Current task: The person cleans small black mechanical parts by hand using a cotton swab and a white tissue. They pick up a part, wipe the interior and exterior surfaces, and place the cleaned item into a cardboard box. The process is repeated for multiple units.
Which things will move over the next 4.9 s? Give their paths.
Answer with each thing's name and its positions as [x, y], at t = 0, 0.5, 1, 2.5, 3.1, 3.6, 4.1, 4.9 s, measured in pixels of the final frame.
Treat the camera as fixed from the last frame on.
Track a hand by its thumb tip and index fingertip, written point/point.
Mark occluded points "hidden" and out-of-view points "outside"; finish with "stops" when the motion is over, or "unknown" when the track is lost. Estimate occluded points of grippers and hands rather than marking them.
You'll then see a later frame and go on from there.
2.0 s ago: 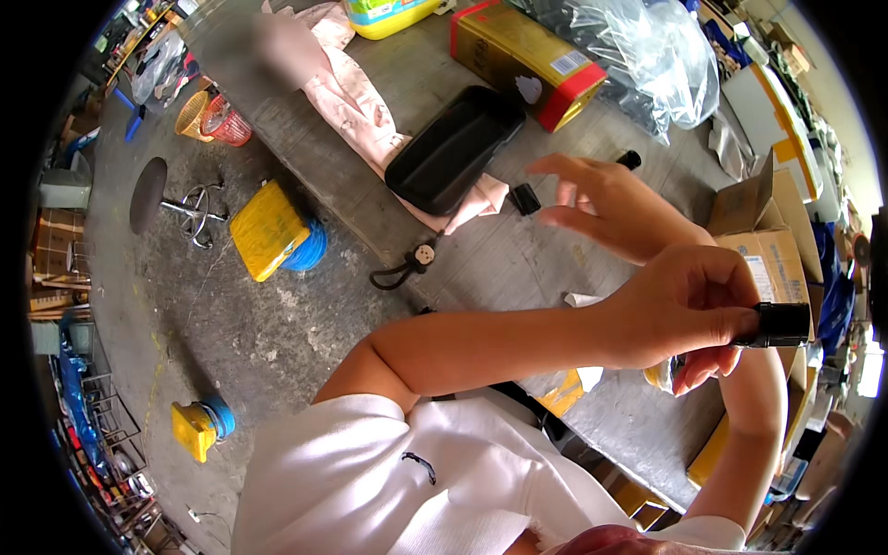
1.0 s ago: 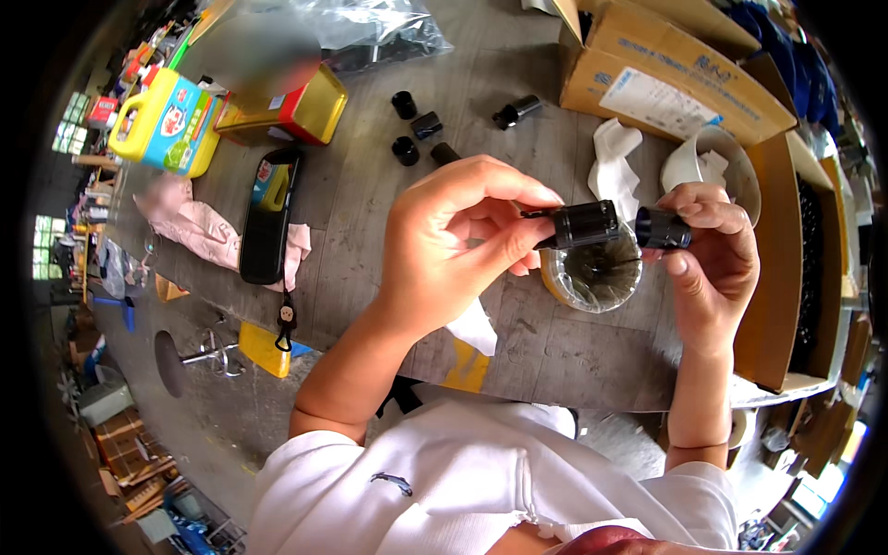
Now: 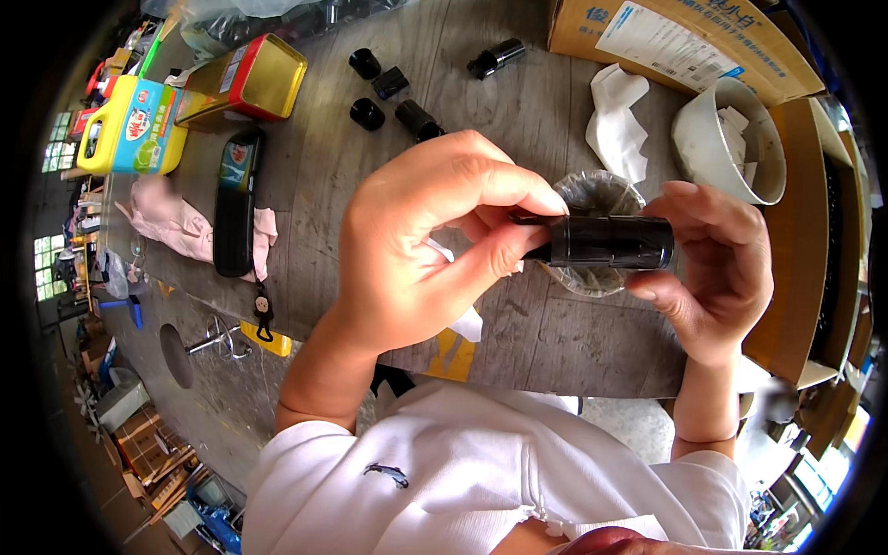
black cylindrical part with metal end: [573, 240] [572, 254] [574, 262] [631, 221] [638, 288] [643, 287] [602, 256] [642, 302]
short black cap sleeve: [642, 243] [632, 258] [633, 266] [626, 285] [612, 350] [620, 347] [604, 329] [632, 345]
left hand: [527, 229]/[542, 201] [541, 238]/[554, 217] [544, 245]/[561, 224] [599, 334]/[612, 188] [583, 400]/[604, 285] [591, 385]/[603, 279] [578, 365]/[585, 200] [585, 366]/[642, 213]
right hand: [641, 292]/[671, 208] [613, 310]/[648, 226] [602, 335]/[649, 222] [607, 326]/[641, 306] [594, 423]/[645, 219] [599, 418]/[643, 222] [600, 369]/[624, 265] [637, 381]/[634, 256]

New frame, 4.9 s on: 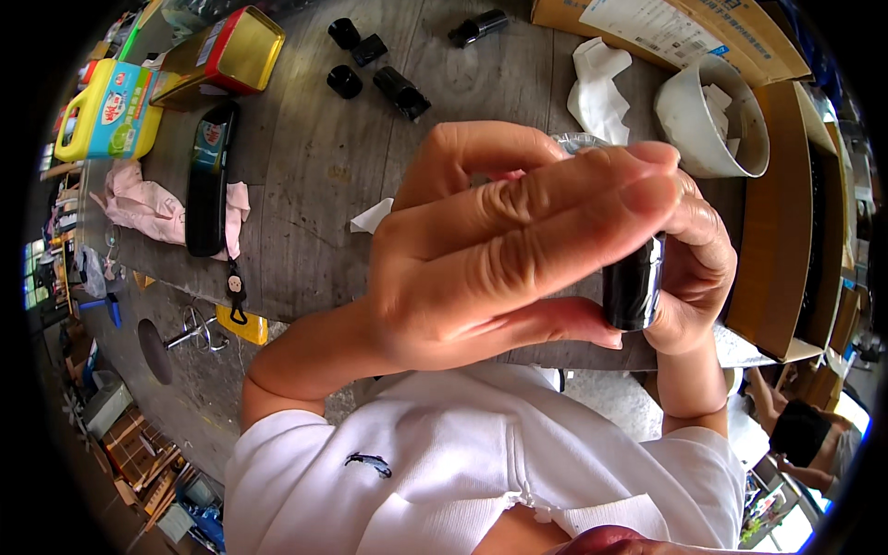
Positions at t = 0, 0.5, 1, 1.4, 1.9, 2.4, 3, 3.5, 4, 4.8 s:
black cylindrical part with metal end: [637, 255] [623, 225] [615, 271] [832, 282] [803, 327] [781, 284] hidden hidden hidden hidden
short black cap sleeve: [630, 298] [653, 285] hidden hidden hidden hidden hidden hidden hidden hidden
black cylindrical part with metal end: [401, 92] [401, 92] [401, 92] [401, 92] [401, 92] [401, 92] [401, 92] [401, 92] [401, 92] [401, 47]
left hand: [576, 329]/[639, 154] [579, 237]/[538, 60] [563, 273]/[597, 253] [457, 191]/[456, 165] [407, 121]/[418, 107] [401, 108]/[410, 92] [452, 118]/[465, 104] [289, 53]/[298, 37] [362, 96]/[336, 68] [406, 82]/[398, 32]
right hand: [635, 340]/[627, 209] [656, 356]/[618, 193] [587, 286]/[616, 241] [820, 313]/[846, 306] [805, 329]/[811, 331] [781, 304]/[789, 301] [820, 302]/[824, 315] [746, 216]/[767, 221] [702, 144]/[717, 155] [678, 221]/[680, 185]

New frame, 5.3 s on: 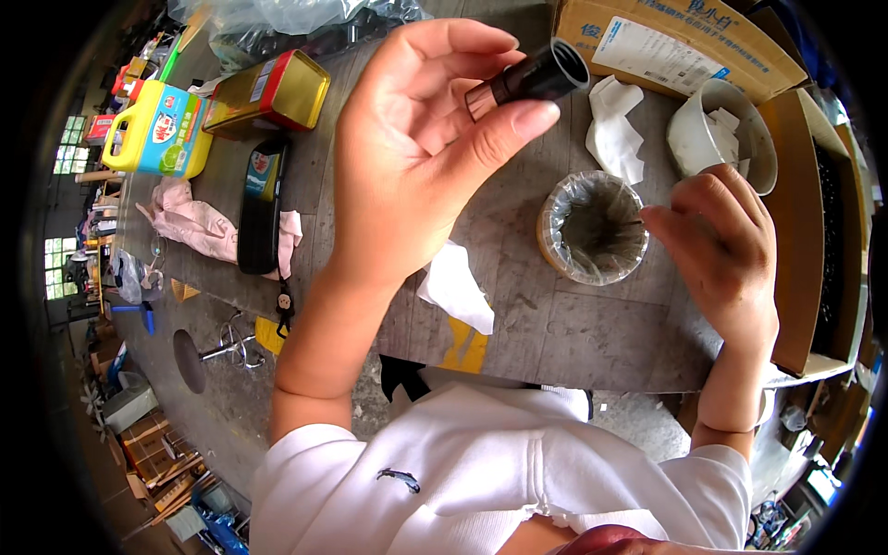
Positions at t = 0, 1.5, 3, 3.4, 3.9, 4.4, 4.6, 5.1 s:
black cylindrical part with metal end: [530, 79] [579, 161] [548, 168] [546, 141] [575, 167] [589, 183] [586, 175] [552, 146]
thin swab stick: [635, 222] [668, 197] [665, 208] [648, 197] [646, 196] [638, 202] [642, 196] [648, 199]
left hand: [525, 109]/[503, 47] [531, 153]/[580, 172] [555, 202]/[535, 156] [479, 122]/[563, 170] [516, 146]/[592, 192] [575, 203]/[580, 171] [534, 157]/[587, 190] [519, 154]/[544, 136]
right hand: [673, 240]/[672, 215] [686, 217]/[716, 207] [675, 244]/[710, 223] [668, 225]/[696, 206] [664, 220]/[689, 201] [663, 227]/[681, 207] [671, 220]/[686, 206] [682, 223]/[688, 205]

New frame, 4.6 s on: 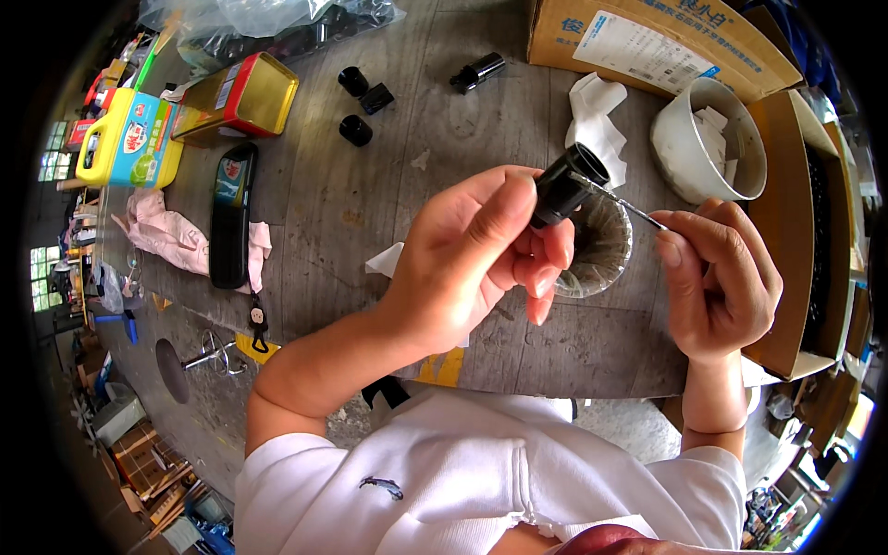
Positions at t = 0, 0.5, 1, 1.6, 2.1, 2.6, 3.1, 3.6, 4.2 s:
black cylindrical part with metal end: [566, 185] [530, 154] [502, 158] [214, 78] [156, 113] [318, 97] [446, 130] [452, 142] [466, 156]
short black cap sleeve: [355, 129] [355, 129] [355, 129] [355, 129] [403, 111] [556, 80] [568, 130] [555, 144] [575, 165]
thin swab stick: [627, 205] [633, 208] [609, 241] stops
left hand: [508, 167]/[567, 198] [491, 163]/[520, 141] [482, 190]/[448, 110] [179, 146]/[182, 90] [146, 164]/[151, 108] [312, 135]/[279, 66] [431, 176]/[385, 111] [448, 185]/[402, 125] [452, 202]/[411, 148]
right hand: [658, 230]/[675, 215] [669, 231]/[676, 213] [646, 247]/[652, 213] [528, 114]/[504, 86] [385, 130]/[377, 120] [587, 125]/[610, 37] [583, 186]/[598, 107] [558, 212]/[581, 100] [539, 237]/[576, 129]

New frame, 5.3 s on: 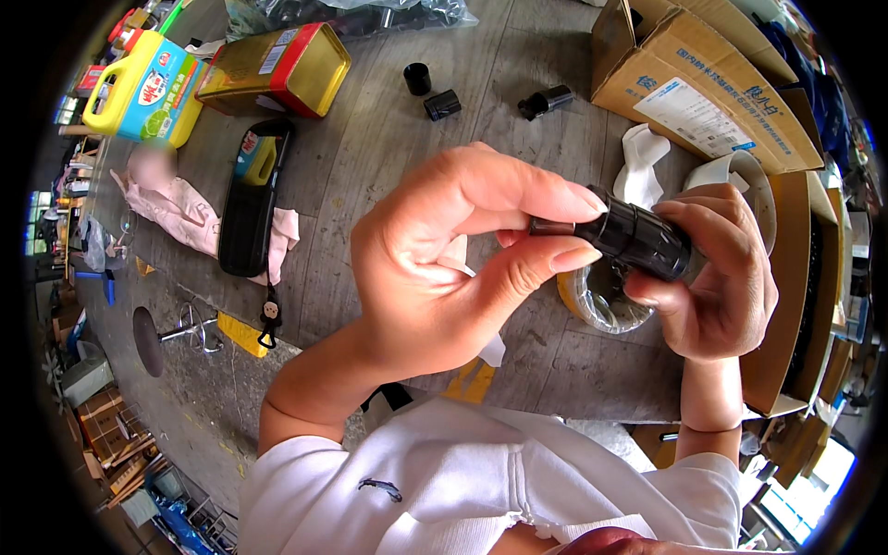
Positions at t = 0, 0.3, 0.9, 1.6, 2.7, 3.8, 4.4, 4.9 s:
black cylindrical part with metal end: [599, 225] [609, 231] [594, 222] [581, 202] [585, 218] [612, 267] [632, 247] [648, 255]
short black cap sleeve: [658, 246] [666, 247] [651, 245] [642, 226] [631, 229] [660, 278] [670, 312] [670, 286]
left hand: [578, 262]/[561, 197] [583, 268]/[570, 206] [586, 257]/[564, 184] [583, 233]/[567, 158] [586, 235]/[581, 161] [590, 302]/[580, 229] [604, 292]/[585, 129] [583, 294]/[625, 274]
right hand: [625, 300]/[674, 207] [634, 327]/[660, 221] [630, 273]/[682, 209] [622, 291]/[674, 187] [609, 288]/[650, 205] [636, 319]/[670, 232] [621, 335]/[696, 217] [663, 347]/[667, 237]

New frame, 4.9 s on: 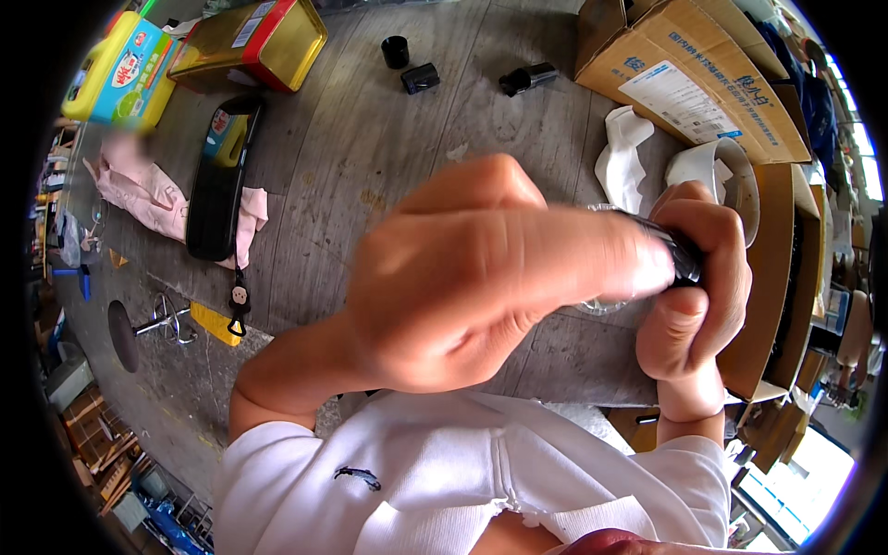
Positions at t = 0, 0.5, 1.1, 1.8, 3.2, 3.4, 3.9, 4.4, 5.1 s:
black cylindrical part with metal end: [641, 230] [642, 204] [587, 199] [579, 209] [303, 278] [303, 312] [302, 325] [329, 313] [432, 326]
short black cap sleeve: [683, 258] [701, 253] [640, 246] [630, 250] [347, 272] [339, 307] [326, 323] [361, 296] [482, 326]
white tissue: [475, 324] [475, 324] [475, 324] [475, 324] [436, 367] [479, 371] [350, 381] [406, 350] [405, 279]
left hand: [570, 271]/[620, 249] [607, 302]/[489, 20] [580, 238]/[516, 45] [574, 243]/[529, 59] [313, 294]/[223, 231] [326, 323]/[224, 272] [344, 363]/[239, 336] [357, 338]/[262, 334] [426, 348]/[380, 321]
right hand: [660, 327]/[656, 215] [647, 264]/[711, 210] [595, 280]/[660, 211] [618, 264]/[662, 246] [471, 335]/[495, 322] [474, 360]/[527, 334] [399, 343]/[334, 340] [456, 321]/[390, 297] [472, 374]/[556, 292]

